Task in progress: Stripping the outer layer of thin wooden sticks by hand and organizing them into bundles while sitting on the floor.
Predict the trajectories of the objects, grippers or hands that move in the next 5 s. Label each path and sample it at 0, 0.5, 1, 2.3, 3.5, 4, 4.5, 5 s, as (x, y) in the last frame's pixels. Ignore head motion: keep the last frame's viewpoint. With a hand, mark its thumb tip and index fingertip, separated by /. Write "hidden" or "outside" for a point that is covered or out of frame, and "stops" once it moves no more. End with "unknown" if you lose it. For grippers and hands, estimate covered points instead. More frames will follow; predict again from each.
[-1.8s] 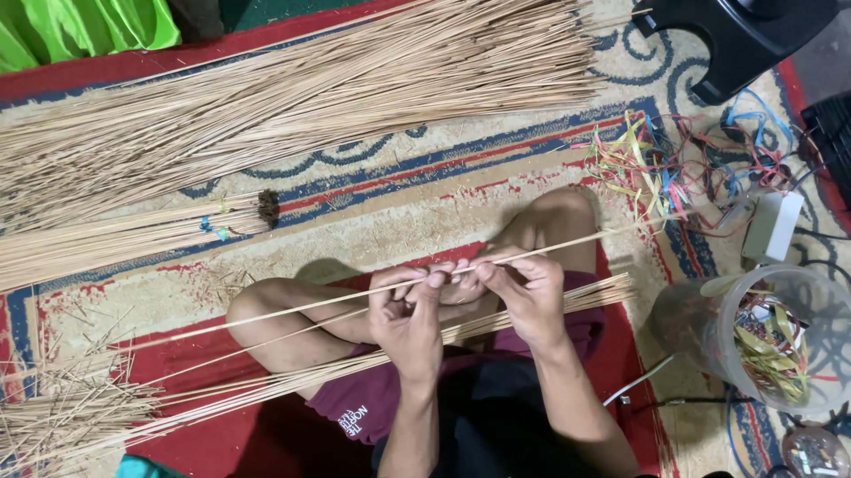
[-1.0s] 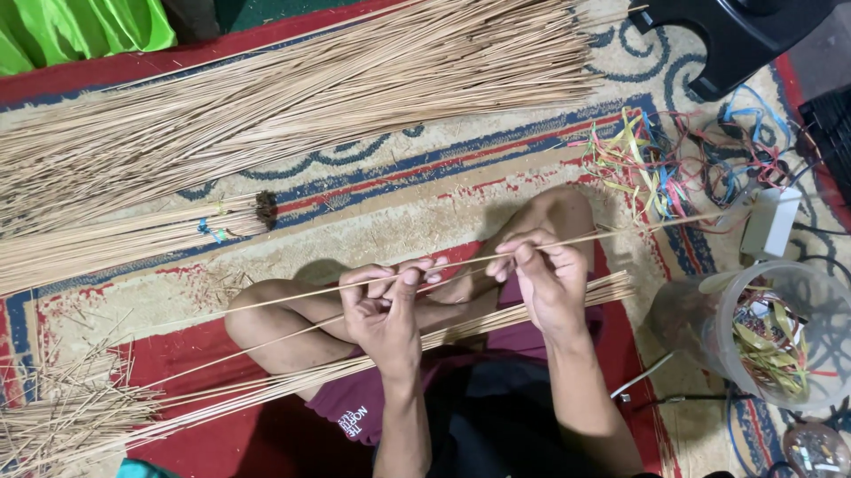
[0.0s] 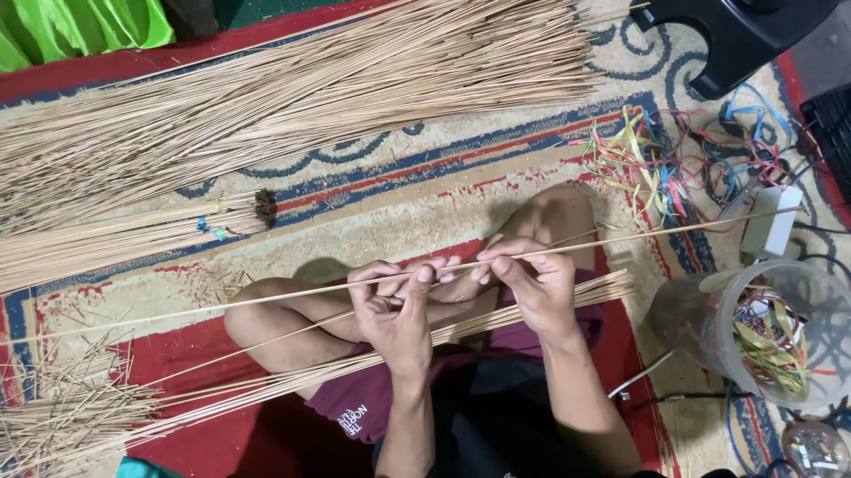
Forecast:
long thin wooden stick: (399, 276) (402, 274) (349, 290) (356, 288) (353, 290) (348, 286) (341, 286) (336, 297)
left hand: (426, 265)/(395, 270) (420, 266)/(387, 271) (418, 269)/(393, 272) (412, 264)/(389, 276) (446, 266)/(416, 277) (436, 264)/(393, 267) (430, 268)/(393, 260) (440, 270)/(414, 271)
right hand: (491, 259)/(479, 258) (497, 262)/(484, 259) (506, 249)/(484, 249) (490, 269)/(476, 257) (487, 261)/(473, 262) (482, 255)/(476, 261) (490, 258)/(480, 261) (498, 263)/(485, 264)

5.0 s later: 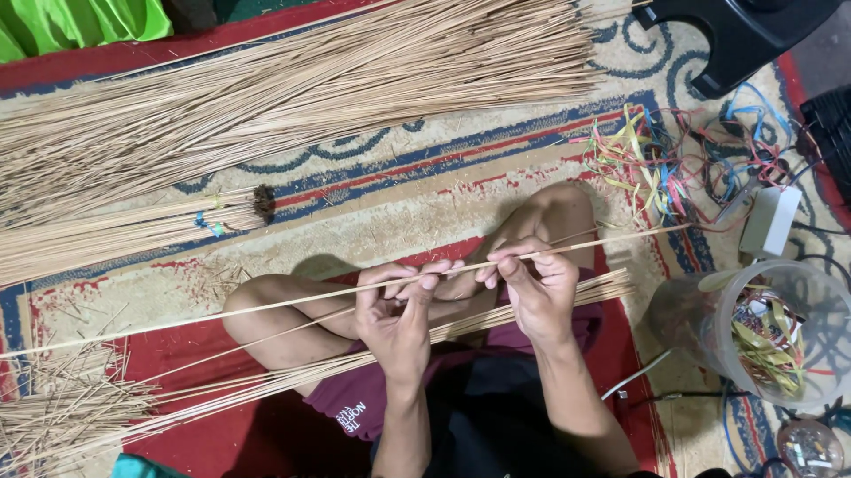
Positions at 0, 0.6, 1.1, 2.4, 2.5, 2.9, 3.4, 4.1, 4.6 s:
long thin wooden stick: (338, 292) (318, 321) (327, 297) (324, 311) (324, 311) (326, 319) (329, 312) (371, 282) (418, 252)
left hand: (443, 266)/(417, 267) (440, 273)/(428, 282) (438, 265)/(418, 269) (421, 264)/(439, 263) (420, 266)/(438, 265) (439, 264)/(453, 268) (426, 260)/(444, 259) (428, 262)/(436, 256) (401, 259)/(420, 266)
right hand: (501, 259)/(488, 260) (486, 263)/(483, 258) (481, 264)/(471, 250) (455, 284)/(458, 302) (457, 272)/(455, 262) (482, 252)/(475, 259) (466, 273)/(469, 286) (485, 263)/(473, 240) (524, 233)/(514, 234)

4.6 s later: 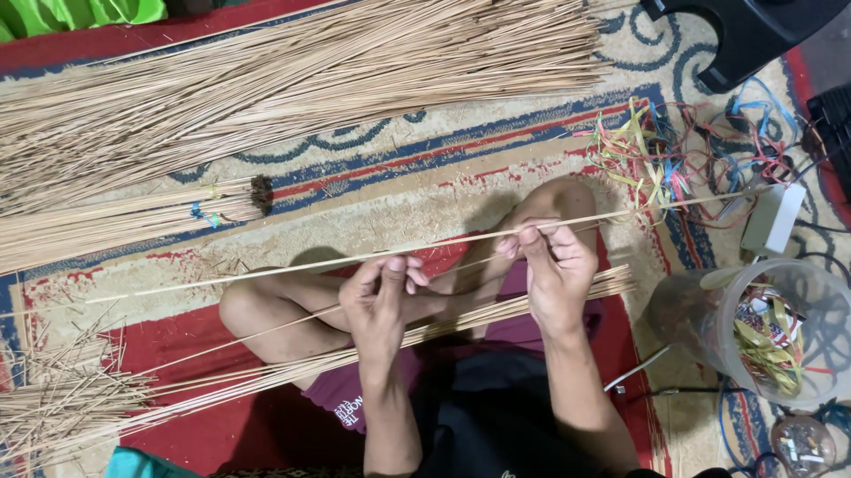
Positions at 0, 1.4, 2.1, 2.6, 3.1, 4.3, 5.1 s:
long thin wooden stick: (419, 247) (351, 272) (319, 282) (293, 295) (306, 307) (308, 301) (291, 287)
left hand: (401, 254)/(420, 262) (412, 255)/(410, 252) (402, 255)/(396, 255) (430, 264)/(420, 267) (441, 261)/(452, 265) (440, 261)/(448, 262) (424, 255)/(413, 252)
right hand: (527, 228)/(516, 229) (508, 237)/(504, 231) (533, 229)/(512, 230) (512, 243)/(495, 245) (477, 256)/(476, 260) (487, 259)/(499, 252) (496, 248)/(491, 247)

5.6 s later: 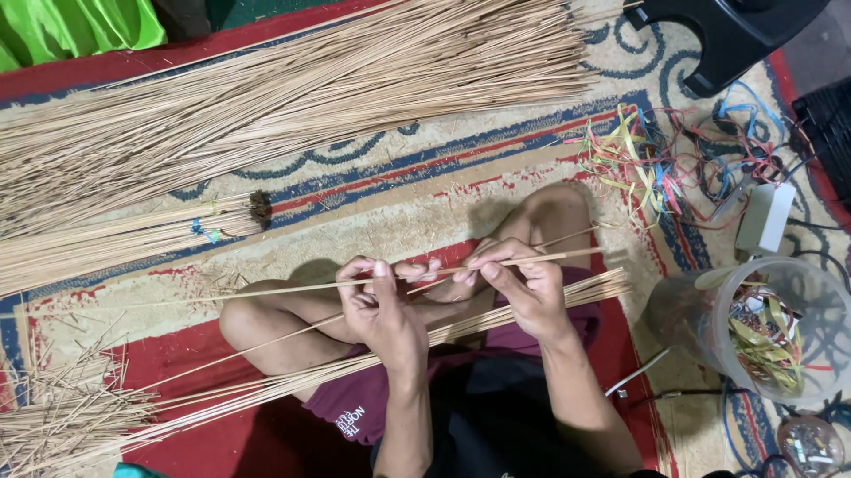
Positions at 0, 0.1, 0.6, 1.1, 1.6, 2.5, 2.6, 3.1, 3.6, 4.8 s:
long thin wooden stick: (273, 292) (266, 304) (260, 309) (243, 320) (246, 328) (237, 318) (238, 318) (240, 315) stops
left hand: (379, 264)/(370, 263) (369, 272)/(370, 265) (407, 261)/(399, 259) (423, 264)/(397, 256) (436, 272)/(404, 260) (398, 264)/(377, 261) (396, 265)/(375, 262) (413, 264)/(396, 271) (421, 260)/(402, 269) (386, 276)/(401, 280)
right hand: (484, 265)/(469, 268) (491, 261)/(471, 266) (519, 238)/(506, 240) (501, 251)/(483, 252) (515, 243)/(491, 251) (459, 264)/(465, 253) (450, 272)/(479, 236) (474, 259)/(464, 256) (482, 252)/(475, 254) (504, 265)/(482, 262)

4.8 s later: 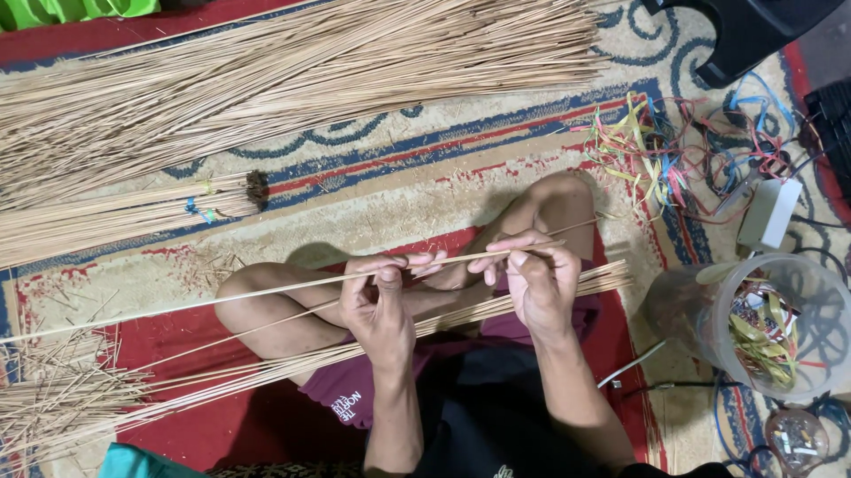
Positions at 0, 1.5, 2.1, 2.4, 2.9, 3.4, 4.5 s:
long thin wooden stick: (239, 296) (262, 307) (259, 325) (257, 302) (248, 291) (242, 289) (244, 305)
left hand: (391, 264)/(406, 268) (421, 268)/(434, 271) (415, 261)/(429, 267) (386, 261)/(407, 263) (413, 257)/(427, 265) (366, 261)/(387, 260) (376, 264)/(398, 264)
right hand: (512, 255)/(489, 251) (470, 272)/(487, 258) (501, 241)/(479, 266) (483, 259)/(484, 241) (570, 233)/(529, 252) (500, 257)/(527, 199) (502, 243)/(489, 252)

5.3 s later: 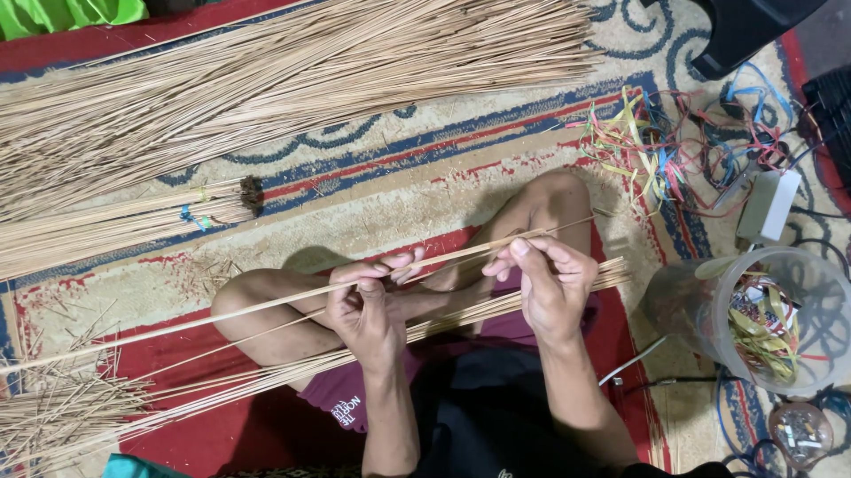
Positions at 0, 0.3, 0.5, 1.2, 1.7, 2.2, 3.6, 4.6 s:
long thin wooden stick: (237, 313) (227, 317) (227, 316) (231, 305) (230, 315) (230, 334) (229, 315) (230, 290)
left hand: (369, 272)/(386, 272) (339, 276)/(360, 273) (340, 275)/(359, 273) (355, 267)/(378, 265) (385, 266)/(389, 265) (412, 261)/(419, 264) (384, 264)/(395, 263) (387, 264)/(401, 265)
right hand: (514, 241)/(503, 253) (522, 234)/(507, 239) (516, 235)/(504, 216) (497, 245)/(493, 248) (528, 228)/(516, 225) (514, 230)/(501, 232) (484, 242)/(479, 248) (500, 260)/(485, 264)

